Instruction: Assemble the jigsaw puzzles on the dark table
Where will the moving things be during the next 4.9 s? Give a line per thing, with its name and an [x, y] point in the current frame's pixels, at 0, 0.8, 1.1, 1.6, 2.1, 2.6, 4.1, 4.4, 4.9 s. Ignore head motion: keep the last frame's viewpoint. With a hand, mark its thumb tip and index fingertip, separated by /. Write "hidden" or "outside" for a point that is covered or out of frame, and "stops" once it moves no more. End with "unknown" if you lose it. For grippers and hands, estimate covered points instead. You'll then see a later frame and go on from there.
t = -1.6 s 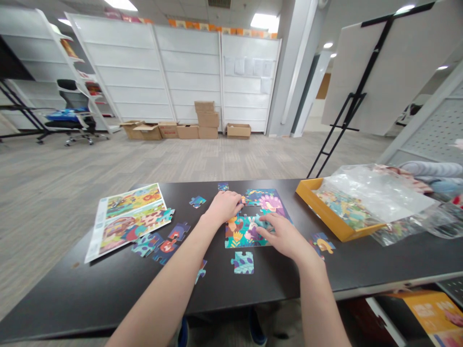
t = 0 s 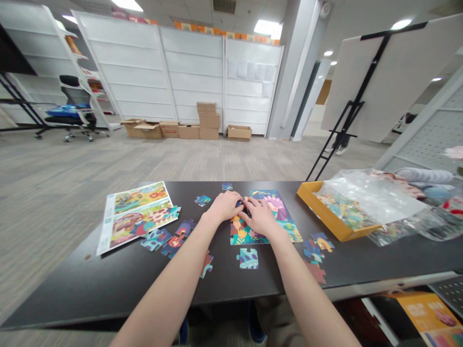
dark blue patterned puzzle piece: [227, 187] [227, 187] [227, 187] [228, 184] [221, 201] [218, 209] [226, 216] [228, 215] [235, 189]
left hand: [242, 205]/[242, 202] [232, 196]/[234, 194] [220, 187]/[221, 184] [229, 190]/[230, 182] [219, 197]/[216, 192] [213, 209]/[213, 205] [224, 211]/[224, 202] [226, 210]/[226, 202] [232, 234]/[231, 220]
right hand: [240, 212]/[242, 202] [247, 209]/[252, 202] [260, 203]/[261, 197] [265, 199]/[264, 195] [261, 203]/[260, 199] [257, 211]/[257, 207] [243, 214]/[240, 207] [231, 213]/[227, 211] [236, 188]/[238, 185]

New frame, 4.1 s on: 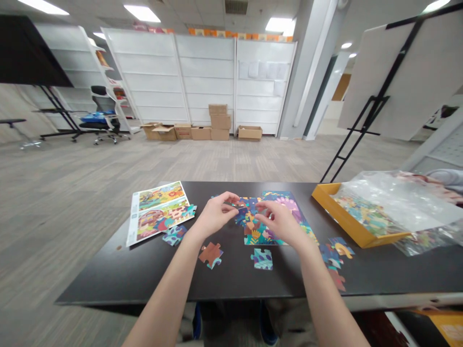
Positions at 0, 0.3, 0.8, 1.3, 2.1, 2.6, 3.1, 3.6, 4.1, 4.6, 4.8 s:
dark blue patterned puzzle piece: [241, 216] [242, 214] [248, 189] [260, 187] [253, 186] [237, 190] [236, 191] [235, 197] [235, 194] [232, 197] [232, 197]
dark purple puzzle piece: [202, 225] [202, 225] [202, 225] [202, 225] [202, 225] [202, 225] [202, 225] [202, 225] [202, 225] [210, 223] [213, 222]
left hand: [239, 210]/[239, 202] [241, 210]/[241, 202] [246, 234]/[244, 220] [243, 240]/[242, 225] [241, 237]/[241, 225] [240, 237]/[241, 226] [241, 235]/[241, 226] [233, 222]/[234, 217] [200, 233]/[199, 225] [207, 235]/[208, 222] [209, 228]/[212, 222]
right hand: [257, 214]/[254, 207] [246, 212]/[242, 210] [250, 188]/[251, 186] [260, 187]/[261, 183] [256, 186]/[255, 183] [242, 190]/[240, 188] [241, 191]/[238, 189] [237, 196]/[235, 193] [235, 191]/[235, 189] [229, 191]/[228, 189] [226, 195]/[225, 193]

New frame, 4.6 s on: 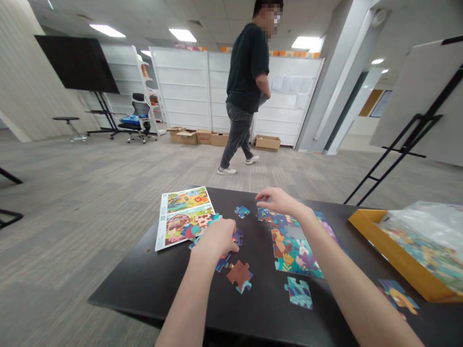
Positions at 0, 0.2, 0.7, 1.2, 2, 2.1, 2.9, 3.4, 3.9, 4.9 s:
reddish-brown puzzle piece: [239, 276] [239, 276] [239, 276] [239, 276] [250, 268] [251, 265] [258, 236] [257, 222] [255, 216] [258, 225]
left hand: [234, 251]/[234, 235] [236, 243]/[239, 236] [208, 251]/[211, 241] [230, 281]/[237, 253] [247, 287]/[251, 258] [249, 281]/[251, 255] [251, 234]/[255, 224] [250, 221]/[253, 214] [253, 219]/[254, 210] [255, 233]/[257, 217]
right hand: [258, 205]/[257, 202] [256, 209]/[254, 207] [247, 230]/[244, 227] [253, 239]/[250, 233] [261, 223]/[258, 217] [261, 221]/[259, 216] [261, 229]/[258, 228] [262, 220]/[256, 216] stops

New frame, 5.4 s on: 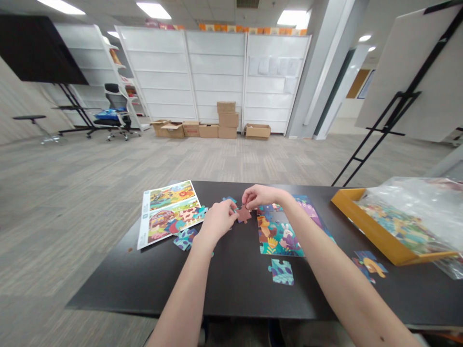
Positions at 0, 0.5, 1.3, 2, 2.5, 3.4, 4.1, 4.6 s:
reddish-brown puzzle piece: [244, 214] [245, 214] [250, 210] [253, 213] stops
left hand: [235, 216]/[237, 211] [236, 217]/[237, 212] [243, 217]/[245, 217] [246, 221]/[248, 220] [246, 220]/[249, 220] [249, 221]/[249, 218] [249, 222]/[255, 216] [250, 223]/[254, 217]
right hand: [247, 211]/[245, 206] [246, 209]/[244, 202] [248, 204]/[245, 200] [255, 204]/[256, 203] [255, 210]/[260, 209] stops

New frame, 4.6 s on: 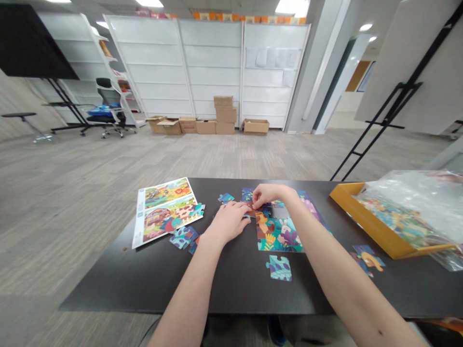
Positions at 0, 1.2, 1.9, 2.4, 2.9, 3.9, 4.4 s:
reddish-brown puzzle piece: [251, 210] [252, 207] [253, 209] [253, 209] [251, 207] [252, 204] [257, 190]
left hand: [248, 219]/[252, 213] [249, 211]/[251, 214] [248, 218]/[253, 216] [249, 216]/[254, 217] [246, 211]/[250, 212] [239, 208]/[246, 203] [237, 202]/[240, 196]
right hand: [255, 210]/[257, 207] [255, 207]/[257, 206] [255, 209]/[257, 207] [256, 210]/[256, 206] [254, 208]/[252, 205] [257, 203]/[255, 200] [260, 189]/[260, 188]

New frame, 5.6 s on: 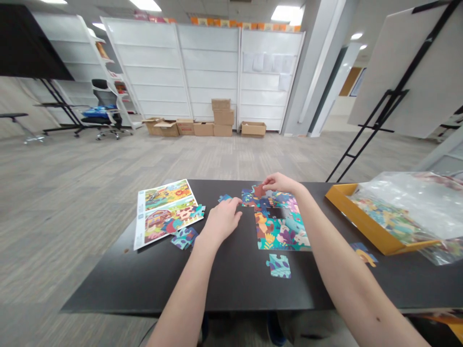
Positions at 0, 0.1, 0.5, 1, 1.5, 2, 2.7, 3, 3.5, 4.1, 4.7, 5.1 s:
reddish-brown puzzle piece: [259, 191] [259, 192] [259, 192] [259, 192] [263, 183] [264, 215] [247, 218] [243, 218] [243, 215] [246, 233] [248, 239] [247, 238]
left hand: [239, 212]/[242, 205] [240, 212]/[242, 205] [241, 213]/[243, 208] [241, 214]/[243, 210] [242, 216]/[242, 212] [259, 220]/[258, 203] [243, 216]/[246, 211] [238, 217]/[239, 215] [241, 220]/[241, 209] [243, 234]/[243, 230] [246, 237]/[245, 235] [254, 240]/[245, 230]
right hand: [261, 189]/[263, 188] [261, 190]/[263, 189] [261, 192]/[262, 190] [260, 193]/[263, 191] [267, 184]/[266, 179] [267, 212]/[261, 209] [274, 214]/[271, 213] [277, 216]/[275, 217] [278, 217]/[276, 217] [279, 217]/[279, 219] [277, 219]/[277, 220] [276, 220]/[275, 221]

